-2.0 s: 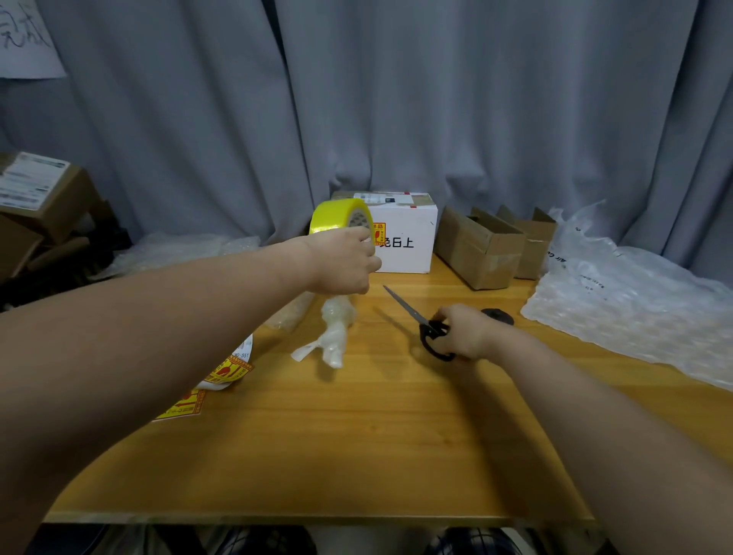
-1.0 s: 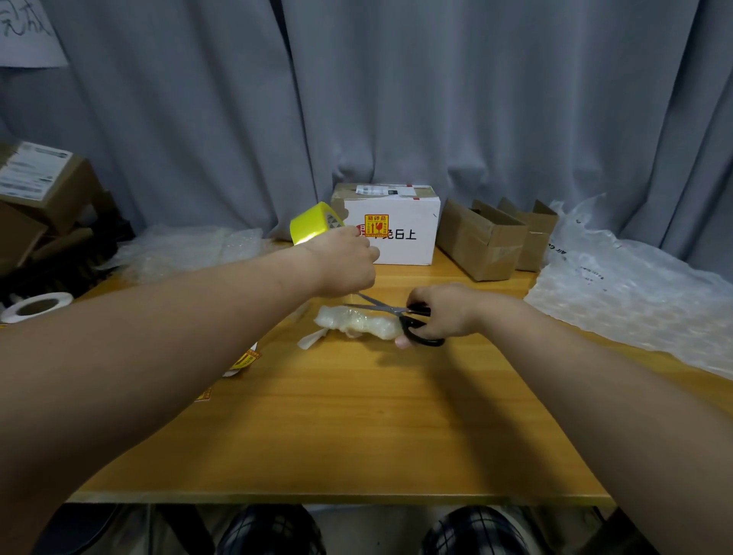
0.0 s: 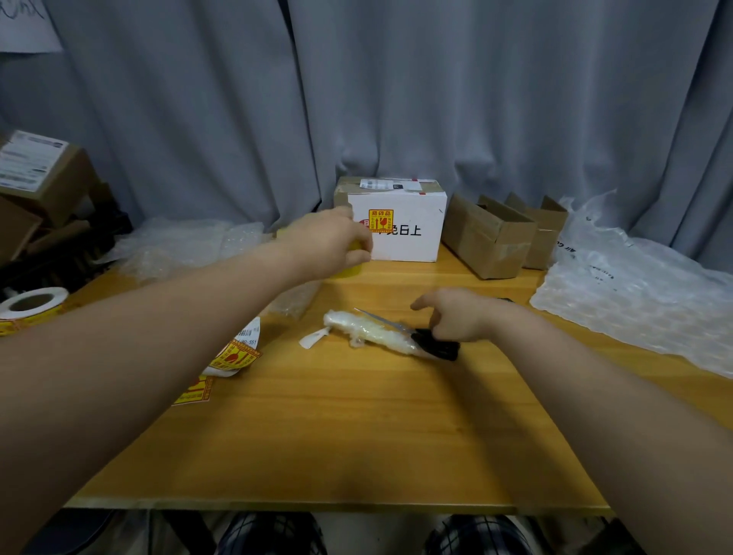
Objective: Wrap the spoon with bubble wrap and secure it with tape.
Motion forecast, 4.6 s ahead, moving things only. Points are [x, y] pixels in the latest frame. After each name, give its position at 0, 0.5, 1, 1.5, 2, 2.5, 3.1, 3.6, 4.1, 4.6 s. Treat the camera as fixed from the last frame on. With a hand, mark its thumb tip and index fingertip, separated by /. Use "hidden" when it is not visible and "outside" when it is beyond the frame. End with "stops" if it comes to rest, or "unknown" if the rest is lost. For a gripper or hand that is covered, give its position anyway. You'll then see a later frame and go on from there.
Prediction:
yellow tape roll: [344, 261] [343, 285] [341, 280] [343, 291] [346, 265] [366, 284] [352, 279] stops
black-handled scissors: [412, 335] [412, 335] [412, 335] [412, 335] [412, 335] [413, 329] [416, 334] [416, 343] [432, 335] [437, 344]
bubble-wrapped spoon: [372, 332] [372, 332] [372, 332] [372, 332] [372, 332] [372, 332] [390, 339] [384, 346] [385, 344] [411, 273]
left hand: [373, 252]/[372, 249] [372, 249]/[373, 246] [371, 253]/[365, 242] [362, 227]/[358, 242] [371, 242]/[352, 222] [372, 289]/[366, 280] [375, 330]/[372, 323] [370, 339]/[362, 343] [373, 340]/[381, 321] [387, 286]/[384, 281]
right hand: [431, 327]/[409, 297] [377, 243]/[376, 247] [378, 232]/[401, 197] [376, 236]/[370, 226] [382, 236]/[396, 243] [407, 345]/[415, 329] [413, 318]/[421, 344] [425, 374]/[413, 357] [434, 329]/[441, 325] [471, 249]/[490, 202]

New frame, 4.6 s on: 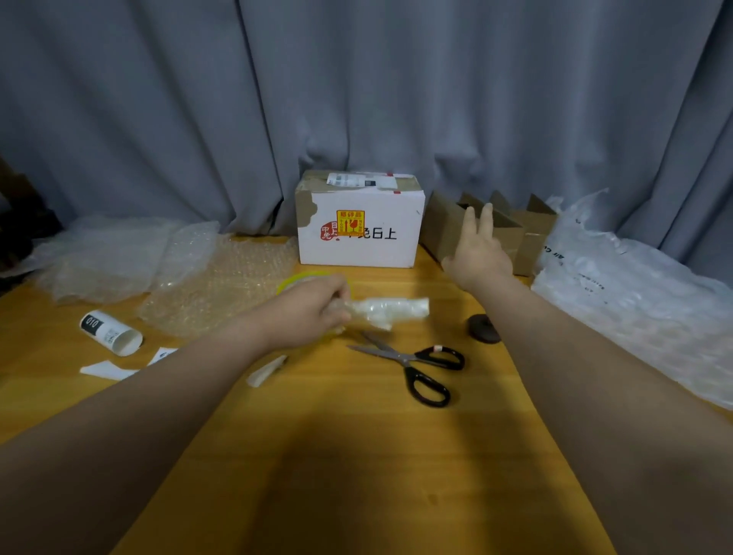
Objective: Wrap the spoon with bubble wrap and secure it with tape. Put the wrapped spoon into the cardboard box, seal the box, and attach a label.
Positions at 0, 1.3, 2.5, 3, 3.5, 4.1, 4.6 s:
bubble-wrapped spoon: [372, 310] [292, 252] hidden hidden hidden hidden hidden
long brown cardboard box: [467, 233] [303, 350] [326, 347] [332, 339] stops
clear bubble wrap sheet: [126, 254] [126, 254] [126, 254] [126, 254] [107, 105] [244, 102] [337, 128]
left hand: [352, 309]/[348, 303] [292, 303]/[298, 276] [235, 284]/[251, 267] [105, 293]/[115, 284] outside/[80, 28] [161, 40]/outside [275, 39]/[270, 103]
right hand: [450, 259]/[472, 205] [394, 349]/[384, 329] [248, 309]/[273, 289] [183, 217]/[194, 215] [222, 138]/[256, 108] [343, 61]/[341, 85] [402, 40]/[379, 41]

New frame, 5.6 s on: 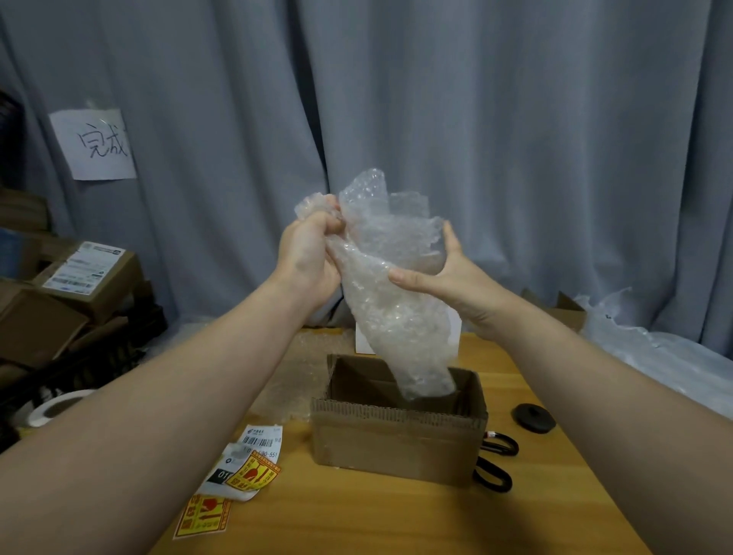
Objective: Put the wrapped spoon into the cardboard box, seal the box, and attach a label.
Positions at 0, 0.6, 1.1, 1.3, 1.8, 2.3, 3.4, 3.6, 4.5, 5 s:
long brown cardboard box: [399, 422] [399, 422] [399, 422] [392, 423] [394, 419] [395, 417] [385, 411] stops
clear bubble wrap sheet: [389, 280] [388, 263] [436, 226] [351, 284] [394, 398] [388, 410] [386, 396] [380, 395] [353, 390] [353, 390]
printed air cushion plastic: [619, 332] [619, 332] [619, 332] [619, 332] [619, 332] [619, 332] [619, 332] [619, 332] [626, 353] [555, 267]
left hand: [344, 228]/[351, 209] [342, 221]/[356, 229] [358, 388]/[351, 391] [358, 443]/[359, 375] [369, 431]/[369, 387] [367, 414]/[349, 411] [393, 402]/[373, 410] [440, 373]/[437, 373] [589, 378]/[584, 387] [592, 271]/[569, 282]
right hand: [384, 277]/[437, 217] [390, 247]/[396, 219] [442, 245]/[446, 229] [389, 322]/[384, 305] [360, 407]/[355, 413] [412, 413]/[413, 405] [397, 392]/[396, 394] [445, 371]/[436, 362] [676, 400]/[675, 402] [575, 342]/[574, 322]

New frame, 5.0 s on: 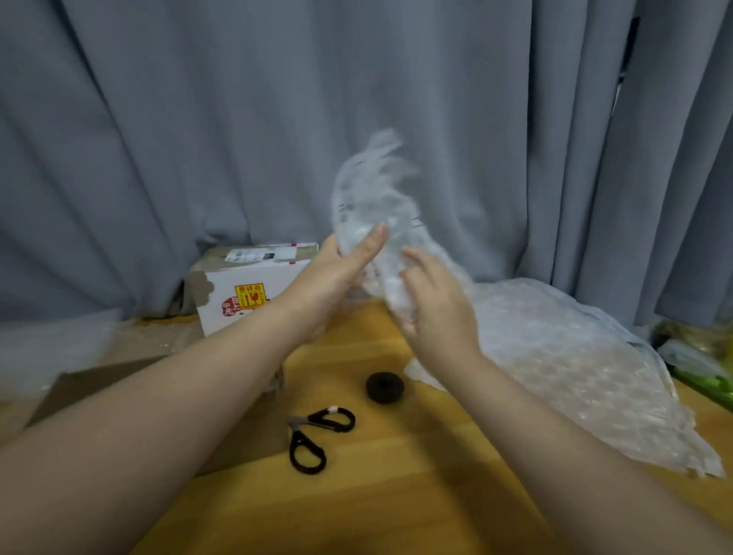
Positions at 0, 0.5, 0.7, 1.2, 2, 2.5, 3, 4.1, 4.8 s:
printed air cushion plastic: [387, 223] [207, 259] [168, 260] [115, 295] [195, 236] [286, 146] [161, 341] [189, 385] [184, 393]
left hand: [391, 224]/[386, 239] [113, 231]/[142, 229] outside/[0, 268] outside [131, 331]/[135, 286] [86, 395]/[81, 391] [32, 382]/[42, 346] [156, 404]/[187, 378] [150, 402]/[131, 435]
right hand: [397, 306]/[397, 283] [204, 251]/[281, 212] [240, 242]/[243, 267] [172, 245]/[165, 225] [213, 165]/[220, 179] [262, 147]/[258, 187] [100, 404]/[120, 363] [211, 384]/[188, 375] [230, 394]/[239, 403]

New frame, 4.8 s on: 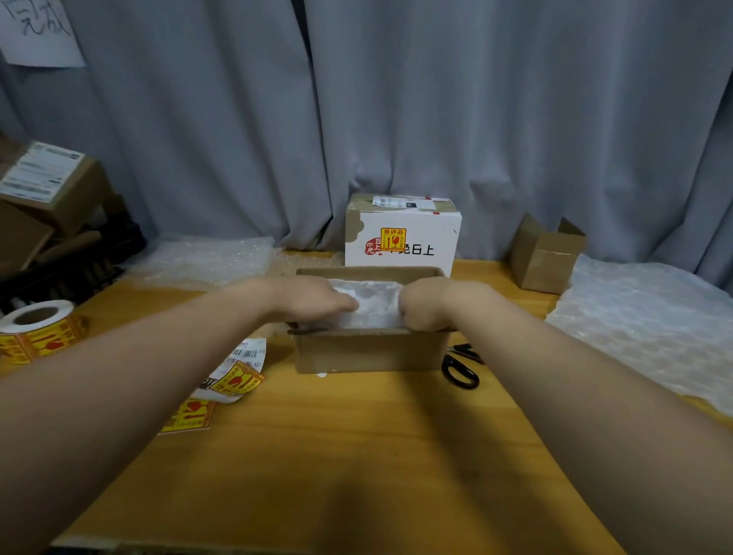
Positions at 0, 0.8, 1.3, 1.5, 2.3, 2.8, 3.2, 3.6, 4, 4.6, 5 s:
left hand: [360, 302]/[340, 326] [370, 299]/[365, 296] [380, 311]/[379, 317] [379, 313]/[381, 327] [359, 309]/[349, 319] [366, 293]/[353, 304] [366, 287]/[362, 282] [368, 313]/[368, 291] [387, 329]/[382, 304] [384, 327]/[367, 293] [361, 260]/[361, 279]
right hand: [410, 311]/[411, 320] [389, 317]/[373, 293] [374, 311]/[371, 325] [373, 313]/[369, 322] [406, 320]/[391, 297] [382, 332]/[393, 326] [382, 290]/[399, 298] [389, 295]/[376, 276] [387, 294]/[382, 275] [381, 300]/[369, 281] [364, 332]/[367, 281]

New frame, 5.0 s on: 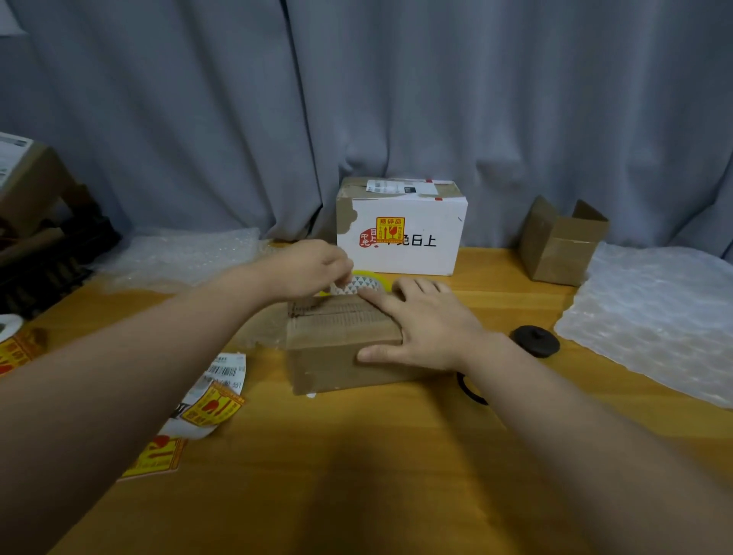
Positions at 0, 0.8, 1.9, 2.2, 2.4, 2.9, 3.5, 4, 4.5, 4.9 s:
yellow tape roll: [357, 283] [351, 236] [414, 228] [420, 237] [452, 254] [470, 280] [492, 317] [485, 309] [418, 307] [398, 305]
long brown cardboard box: [369, 343] [366, 344] [383, 350] [383, 350] [383, 350] [385, 346] [383, 372] [406, 366] stops
left hand: [353, 262]/[353, 283] [344, 246]/[339, 241] [378, 185]/[369, 183] [372, 160]/[365, 168] [376, 297]/[346, 220] [350, 366]/[366, 274] [360, 351]/[391, 287] [368, 364]/[390, 306] [332, 285]/[361, 316] [325, 303]/[323, 312]
right hand: [357, 350]/[360, 284] [350, 298]/[372, 298] [410, 208]/[406, 170] [400, 188]/[391, 181] [436, 166]/[432, 183] [457, 186]/[452, 205] [467, 217]/[461, 228] [415, 253]/[422, 256] [352, 277]/[362, 282] [316, 235]/[338, 221]

